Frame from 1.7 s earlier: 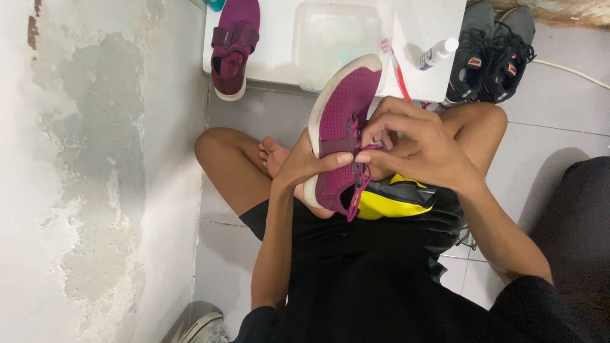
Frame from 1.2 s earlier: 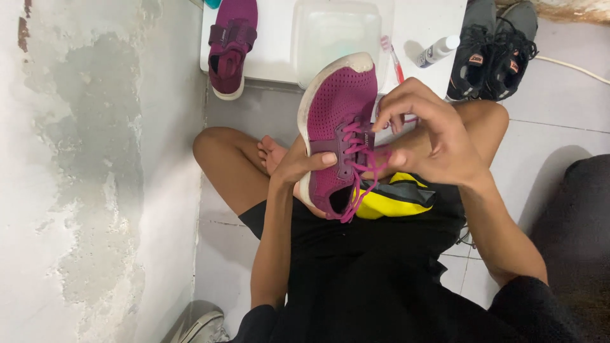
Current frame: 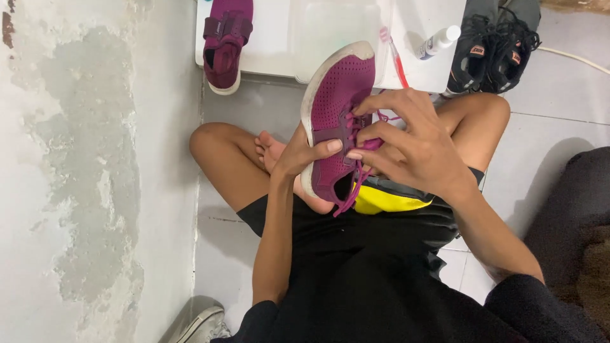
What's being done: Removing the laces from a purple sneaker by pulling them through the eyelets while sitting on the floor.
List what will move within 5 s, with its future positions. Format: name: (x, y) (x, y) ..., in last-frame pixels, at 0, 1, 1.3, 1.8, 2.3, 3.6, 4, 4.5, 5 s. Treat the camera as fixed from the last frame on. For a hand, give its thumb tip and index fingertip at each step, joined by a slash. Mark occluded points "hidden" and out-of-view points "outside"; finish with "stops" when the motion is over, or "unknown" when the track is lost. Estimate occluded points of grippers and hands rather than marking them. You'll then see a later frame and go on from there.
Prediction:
left hand: (341, 141)/(343, 103) (342, 136)/(340, 99) (338, 137)/(341, 103) (340, 137)/(346, 101) (343, 146)/(350, 101) (292, 152)/(264, 126) (307, 152)/(304, 112) (314, 153)/(310, 120) (312, 156)/(300, 114)
right hand: (347, 154)/(364, 140) (363, 134)/(360, 132) (442, 107)/(434, 112) (352, 146)/(358, 134) (463, 144)/(448, 154) (384, 193)/(367, 168) (352, 165)/(367, 167) (342, 192)/(346, 185) (349, 145)/(358, 145)

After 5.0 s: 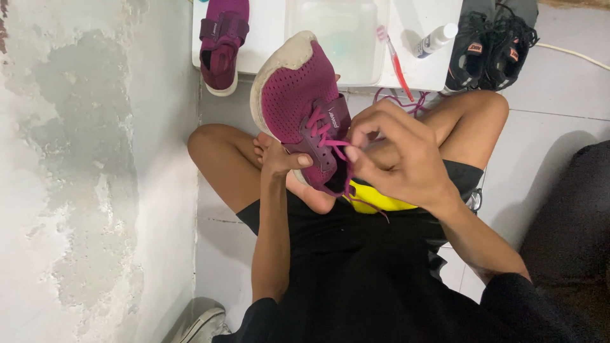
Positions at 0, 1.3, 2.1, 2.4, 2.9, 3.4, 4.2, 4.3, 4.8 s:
left hand: (310, 156)/(297, 114) (162, 89)/(171, 42) (291, 166)/(289, 111) (303, 167)/(322, 113) (339, 175)/(340, 116) (333, 156)/(329, 109) (327, 152)/(317, 108) (331, 157)/(322, 107) (315, 145)/(313, 111)
right hand: (345, 145)/(355, 144) (342, 270)/(324, 237) (410, 149)/(409, 151) (381, 161)/(381, 142) (361, 146)/(366, 138) (358, 166)/(364, 128) (356, 144)/(364, 116) (360, 128)/(361, 121) (382, 148)/(379, 109)

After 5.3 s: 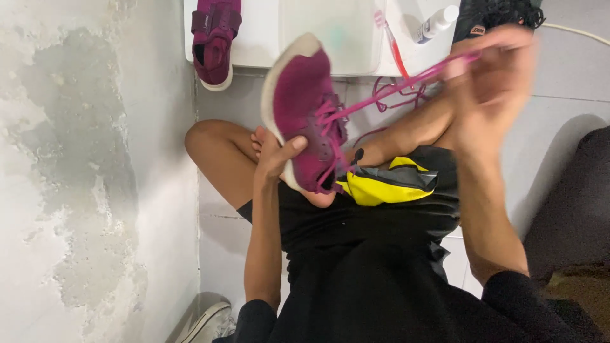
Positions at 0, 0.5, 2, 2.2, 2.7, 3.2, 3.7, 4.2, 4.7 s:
left hand: (303, 139)/(295, 106) (308, 132)/(287, 101) (303, 147)/(294, 111) (313, 147)/(302, 110) (335, 157)/(334, 124) (344, 155)/(329, 158) (344, 150)/(347, 117) (351, 149)/(344, 106) (359, 164)/(365, 125)
right hand: (447, 58)/(482, 49) (385, 114)/(385, 118) (346, 145)/(348, 112) (344, 143)/(354, 135) (319, 193)/(316, 187) (386, 158)/(376, 137) (362, 151)/(364, 146) (358, 158)/(355, 144) (364, 166)/(363, 163)

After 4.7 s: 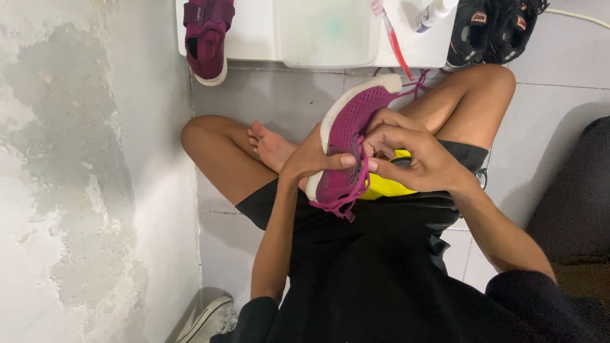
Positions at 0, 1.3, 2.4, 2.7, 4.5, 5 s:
left hand: (358, 158)/(364, 118) (353, 142)/(353, 105) (326, 132)/(327, 102) (340, 133)/(335, 91) (304, 125)/(301, 103) (301, 124)/(291, 86)
right hand: (363, 162)/(361, 158) (361, 146)/(362, 129) (400, 140)/(392, 139) (358, 153)/(361, 120) outside/(579, 206) (354, 181)/(359, 172)

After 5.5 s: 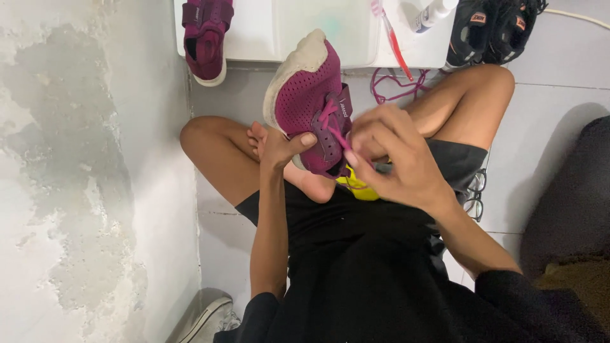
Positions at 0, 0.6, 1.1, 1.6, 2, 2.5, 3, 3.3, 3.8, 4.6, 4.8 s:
left hand: (312, 137)/(303, 104) (288, 119)/(271, 99) (315, 153)/(309, 113) (324, 176)/(332, 103) (319, 145)/(319, 99) (294, 119)/(287, 90) (311, 140)/(309, 107) (310, 137)/(312, 109) (315, 137)/(316, 101) (314, 137)/(310, 104) (299, 126)/(299, 105)
right hand: (345, 155)/(354, 152) (352, 213)/(337, 179) (348, 143)/(358, 127) (357, 174)/(363, 174) (345, 155)/(348, 126) (387, 134)/(388, 111) (338, 128)/(344, 110) (379, 120)/(385, 109) (368, 203)/(368, 119) (421, 122)/(437, 107) (429, 108)/(440, 102)

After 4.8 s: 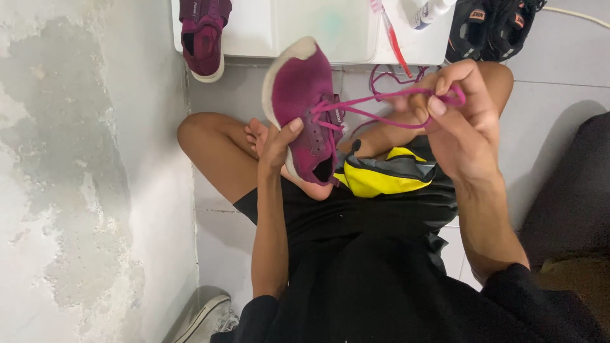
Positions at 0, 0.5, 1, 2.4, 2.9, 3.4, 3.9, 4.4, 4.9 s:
left hand: (300, 121)/(300, 99) (287, 125)/(278, 96) (304, 124)/(296, 88) (313, 126)/(312, 101) (333, 132)/(340, 103) (354, 121)/(352, 90) (356, 124)/(364, 107) (357, 138)/(359, 94) (343, 144)/(341, 91)
right hand: (432, 102)/(443, 96) (422, 106)/(431, 72) (465, 71)/(471, 77) (359, 149)/(351, 126) (354, 128)/(342, 124) (374, 86)/(378, 78) (379, 110)/(374, 96) (398, 146)/(390, 150) (403, 168)/(399, 174)

